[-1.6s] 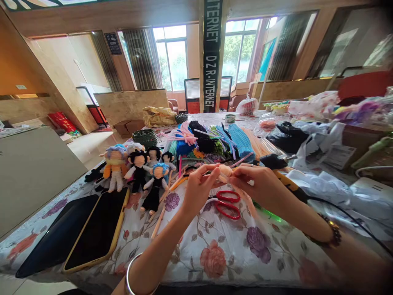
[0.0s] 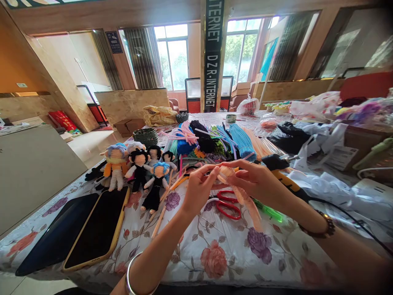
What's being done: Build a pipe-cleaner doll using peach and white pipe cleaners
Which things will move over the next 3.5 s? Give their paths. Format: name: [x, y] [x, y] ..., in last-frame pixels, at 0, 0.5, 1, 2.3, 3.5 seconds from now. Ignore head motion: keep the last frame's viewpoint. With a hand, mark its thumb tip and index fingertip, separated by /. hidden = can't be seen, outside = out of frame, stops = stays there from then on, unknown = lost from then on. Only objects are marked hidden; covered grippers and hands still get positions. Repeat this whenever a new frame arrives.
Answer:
peach pipe-cleaner doll: [235, 185] [238, 192] [238, 193] [235, 195] [233, 172]
right hand: [226, 178]/[221, 171] [228, 177]/[218, 171] [226, 182]/[216, 172] [226, 184]/[219, 174] [235, 180]/[234, 156]

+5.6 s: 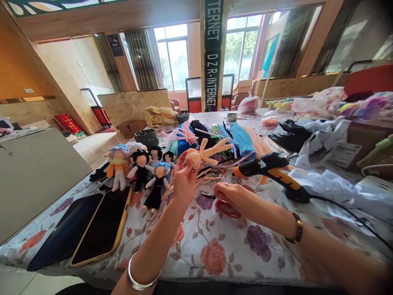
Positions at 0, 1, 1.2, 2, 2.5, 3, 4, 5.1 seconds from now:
peach pipe-cleaner doll: [203, 155] [229, 167] [230, 167] [228, 168] [228, 167] [230, 170] [231, 172] [234, 171]
left hand: [193, 156]/[190, 153] [228, 177]/[226, 161] [228, 177]/[227, 164] [218, 169]/[220, 162] [213, 170]/[217, 163] [220, 174]/[224, 167] [221, 178]/[226, 168] [220, 180]/[227, 170]
right hand: [222, 195]/[219, 200] [236, 170]/[232, 170] [237, 173]/[231, 172] [242, 174]/[230, 170] [235, 167]/[233, 168] [237, 176]/[230, 169] [240, 170]/[233, 169] [243, 182]/[235, 175]

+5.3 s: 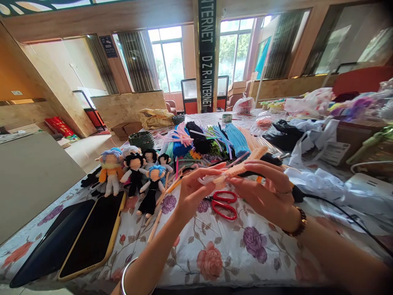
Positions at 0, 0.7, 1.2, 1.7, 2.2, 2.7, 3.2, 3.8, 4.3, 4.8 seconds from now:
peach pipe-cleaner doll: [232, 172] [232, 173] [226, 175] [223, 174] [218, 175] [216, 161] [200, 151] [188, 152] [201, 156] [206, 155]
red-handled scissors: [220, 203] [220, 203] [220, 203] [220, 203] [220, 203] [220, 203] [216, 202] [216, 195] [222, 197] [222, 196]
left hand: [215, 185]/[222, 175] [219, 185]/[227, 174] [213, 177]/[225, 169] [210, 174]/[220, 170] [212, 173]/[220, 168] [204, 168]/[209, 160] [193, 165]/[196, 155] [182, 163]/[183, 153] [195, 167]/[199, 157] [197, 169]/[203, 159]
right hand: [235, 183]/[233, 185] [233, 180]/[230, 180] [235, 175]/[228, 176] [231, 171]/[229, 174] [226, 170]/[229, 171] [235, 165]/[238, 167] [218, 208]/[222, 203] [215, 200]/[217, 201] [208, 206]/[221, 199] [208, 205]/[220, 198]

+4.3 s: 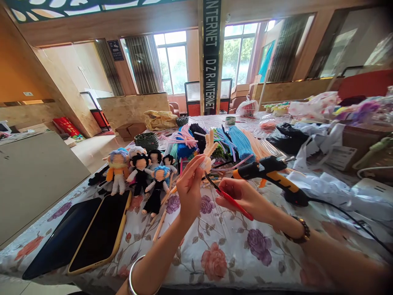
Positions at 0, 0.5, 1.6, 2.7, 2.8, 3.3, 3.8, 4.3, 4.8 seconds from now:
peach pipe-cleaner doll: [208, 157] [212, 156] [212, 162] [209, 161] [209, 160] [207, 160] [200, 155] [195, 152] [183, 149]
red-handled scissors: [227, 197] [228, 196] [220, 196] [218, 197] [217, 197] [217, 196] [219, 191] [225, 187] [221, 196]
left hand: [202, 168]/[205, 158] [204, 169]/[209, 160] [206, 169]/[213, 164] [206, 169]/[210, 163] [206, 170]/[210, 163] [204, 168]/[208, 162] [200, 164]/[202, 160] [204, 167]/[203, 160] [195, 165]/[198, 159]
right hand: [214, 206]/[226, 200] [214, 205]/[225, 198] [214, 199]/[217, 205] [213, 199]/[221, 207] [213, 199]/[222, 208] [214, 197]/[221, 208] [216, 190]/[220, 200] [218, 185]/[224, 195] [217, 198]/[222, 201]

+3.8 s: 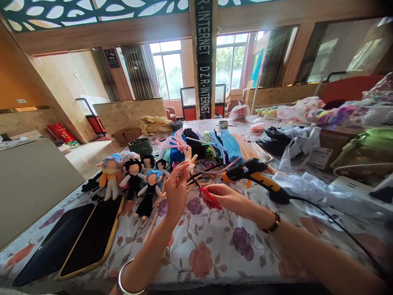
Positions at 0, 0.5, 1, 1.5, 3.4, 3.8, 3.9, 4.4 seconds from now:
peach pipe-cleaner doll: [189, 160] [183, 157] [172, 154] [180, 158] [177, 162] [177, 163] [178, 162] [202, 176]
red-handled scissors: [206, 193] [210, 189] [208, 199] [212, 211] stops
left hand: [189, 168]/[190, 165] [192, 171]/[191, 164] [184, 169]/[187, 164] [188, 176]/[195, 169] [164, 167]/[168, 164] [174, 165]/[168, 165] [175, 164]/[170, 164] [195, 175]/[196, 165]

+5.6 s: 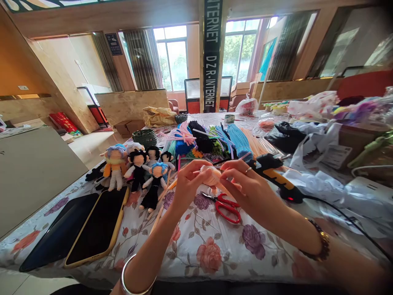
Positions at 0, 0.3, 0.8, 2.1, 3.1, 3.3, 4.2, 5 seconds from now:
peach pipe-cleaner doll: [217, 181] [218, 183] [223, 191] [226, 207] [227, 190] [227, 190] [222, 170] [201, 159]
left hand: [211, 170]/[211, 168] [211, 169]/[210, 167] [215, 172]/[216, 173] [219, 179]/[216, 181] [219, 179]/[220, 177] [219, 178]/[218, 179] [221, 181]/[214, 173] [199, 162]/[190, 157]
right hand: [225, 180]/[222, 184] [222, 177]/[223, 178] [220, 184]/[223, 181] [222, 194]/[223, 190] [233, 184]/[229, 186] [231, 182]/[226, 183] [231, 172]/[226, 172] unknown

